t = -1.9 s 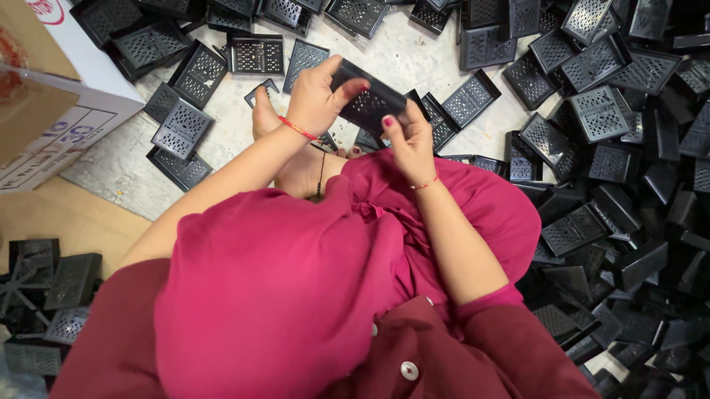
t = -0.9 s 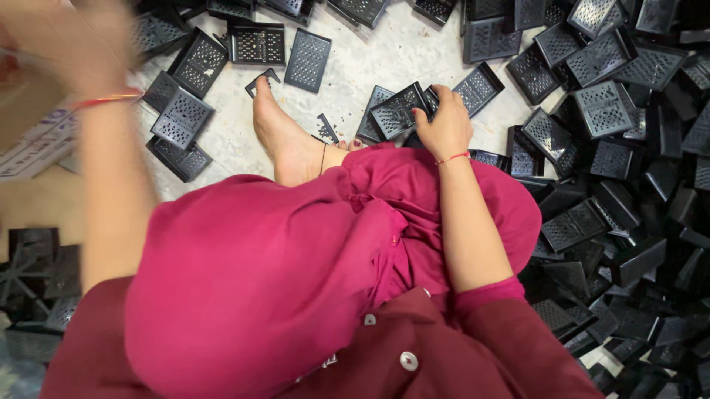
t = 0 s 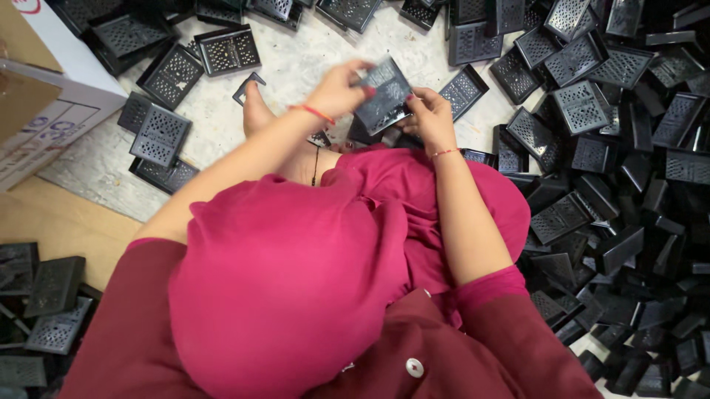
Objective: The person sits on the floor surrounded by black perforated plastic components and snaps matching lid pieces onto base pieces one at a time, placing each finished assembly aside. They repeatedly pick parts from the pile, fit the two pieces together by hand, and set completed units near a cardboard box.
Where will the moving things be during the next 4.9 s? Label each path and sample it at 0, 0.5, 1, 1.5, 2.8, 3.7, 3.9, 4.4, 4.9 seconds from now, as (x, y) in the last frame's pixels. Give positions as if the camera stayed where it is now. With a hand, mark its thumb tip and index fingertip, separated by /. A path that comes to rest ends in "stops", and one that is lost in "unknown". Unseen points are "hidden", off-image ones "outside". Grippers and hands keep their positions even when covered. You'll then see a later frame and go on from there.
black perforated base tray: (390, 115) (375, 107) (286, 44) (310, 90) (361, 110) (364, 97) (358, 99) (362, 109) (365, 108)
black perforated lid: (380, 92) (337, 119) (337, 119) (335, 66) (341, 64) (373, 78) (376, 98) (392, 115) (388, 102)
left hand: (366, 90)/(368, 62) (373, 101)/(369, 85) (280, 61)/(296, 23) (288, 51)/(314, 46) (361, 123)/(361, 90) (345, 83)/(350, 61) (342, 85)/(345, 66) (361, 112)/(364, 74) (361, 116)/(363, 71)
right hand: (409, 95)/(406, 90) (405, 96)/(394, 82) (347, 145)/(349, 111) (364, 102)/(358, 84) (373, 129)/(366, 97) (376, 121)/(386, 91) (370, 126)/(377, 98) (376, 125)/(373, 90) (380, 128)/(373, 93)

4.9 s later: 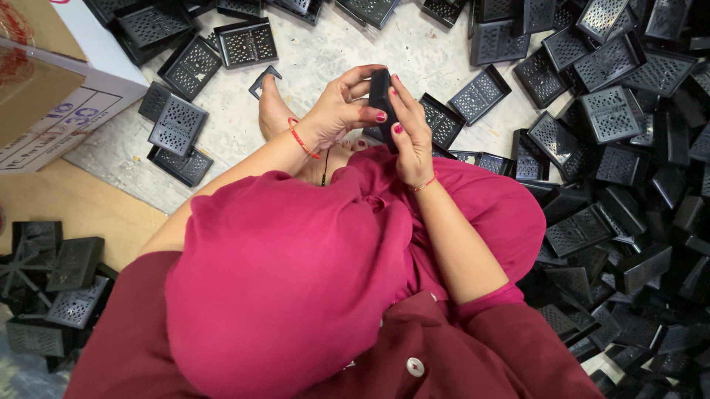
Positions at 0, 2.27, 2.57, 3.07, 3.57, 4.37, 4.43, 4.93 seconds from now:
black perforated base tray: (440, 120) (434, 98) (445, 83) (330, 5) (364, 11) (431, 65) (433, 65) (413, 75)
black perforated lid: hidden hidden hidden hidden (437, 6) (450, 59) (447, 59) (423, 75)
left hand: (376, 114)/(381, 68) (326, 57)/outside (411, 86)/(406, 28) outside outside (442, 75)/(445, 23) (442, 79)/(447, 25) (416, 102)/(417, 40)
right hand: (394, 127)/(389, 91) (459, 105)/(459, 95) (458, 99)/(458, 86) (432, 11)/outside (434, 23)/outside (437, 86)/(462, 38) (437, 91)/(458, 43) (419, 106)/(435, 52)

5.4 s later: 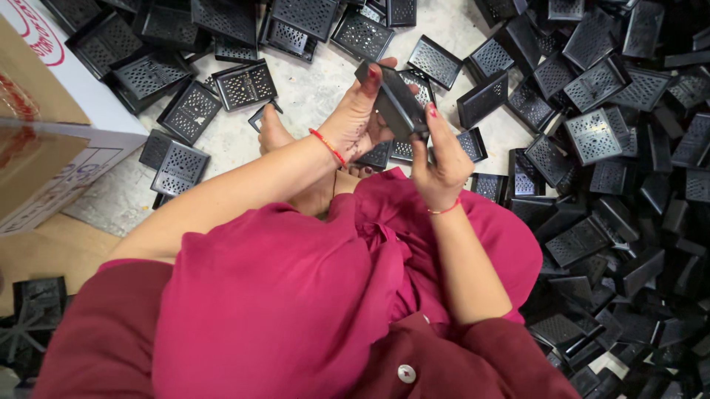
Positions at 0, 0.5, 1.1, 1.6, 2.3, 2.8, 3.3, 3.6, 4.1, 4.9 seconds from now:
black perforated lid: (375, 153) (375, 153) (375, 153) (375, 144) (400, 46) stops
black perforated lid: (417, 89) (417, 89) (420, 101) (474, 145) (445, 129) (466, 132) (418, 134) (419, 124) (407, 129) (405, 131)
black perforated base tray: hidden (425, 115) (425, 115) (425, 115) (425, 115) (394, 116) (379, 124) (410, 137) stops
black perforated plastic piece: hidden (408, 145) (408, 145) (408, 145) (398, 75) stops
right hand: (413, 135)/(429, 107) (446, 114)/(459, 96) (414, 121)/(423, 115) (510, 118)/(472, 110) (464, 114)/(447, 102) (480, 121)/(475, 115) (419, 131)/(421, 107) (408, 134)/(420, 99) (406, 143)/(411, 108) (409, 145)/(411, 109)

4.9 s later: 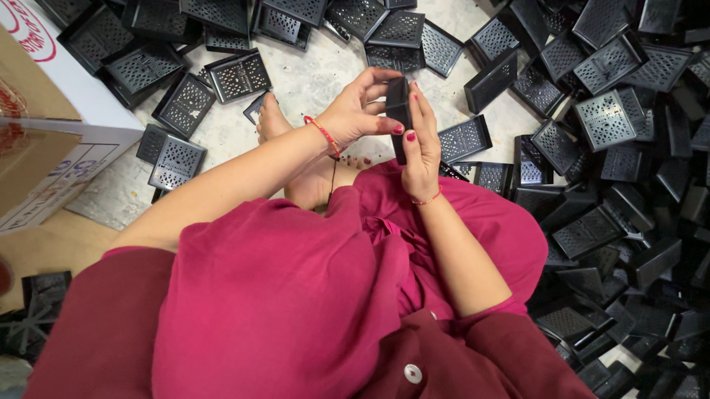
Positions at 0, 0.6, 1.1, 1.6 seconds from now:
black perforated lid: (403, 116) (392, 101) (366, 102) hidden
black perforated base tray: (397, 116) (392, 104) (374, 119) hidden
black perforated base tray: (465, 140) (465, 140) (465, 140) (452, 129)
left hand: (396, 129)/(398, 76) (378, 94)/(380, 59) (354, 70)/(336, 56) unknown
right hand: (408, 132)/(410, 94) (389, 138)/(416, 90) (397, 132)/(401, 112) (463, 115)/(485, 107)

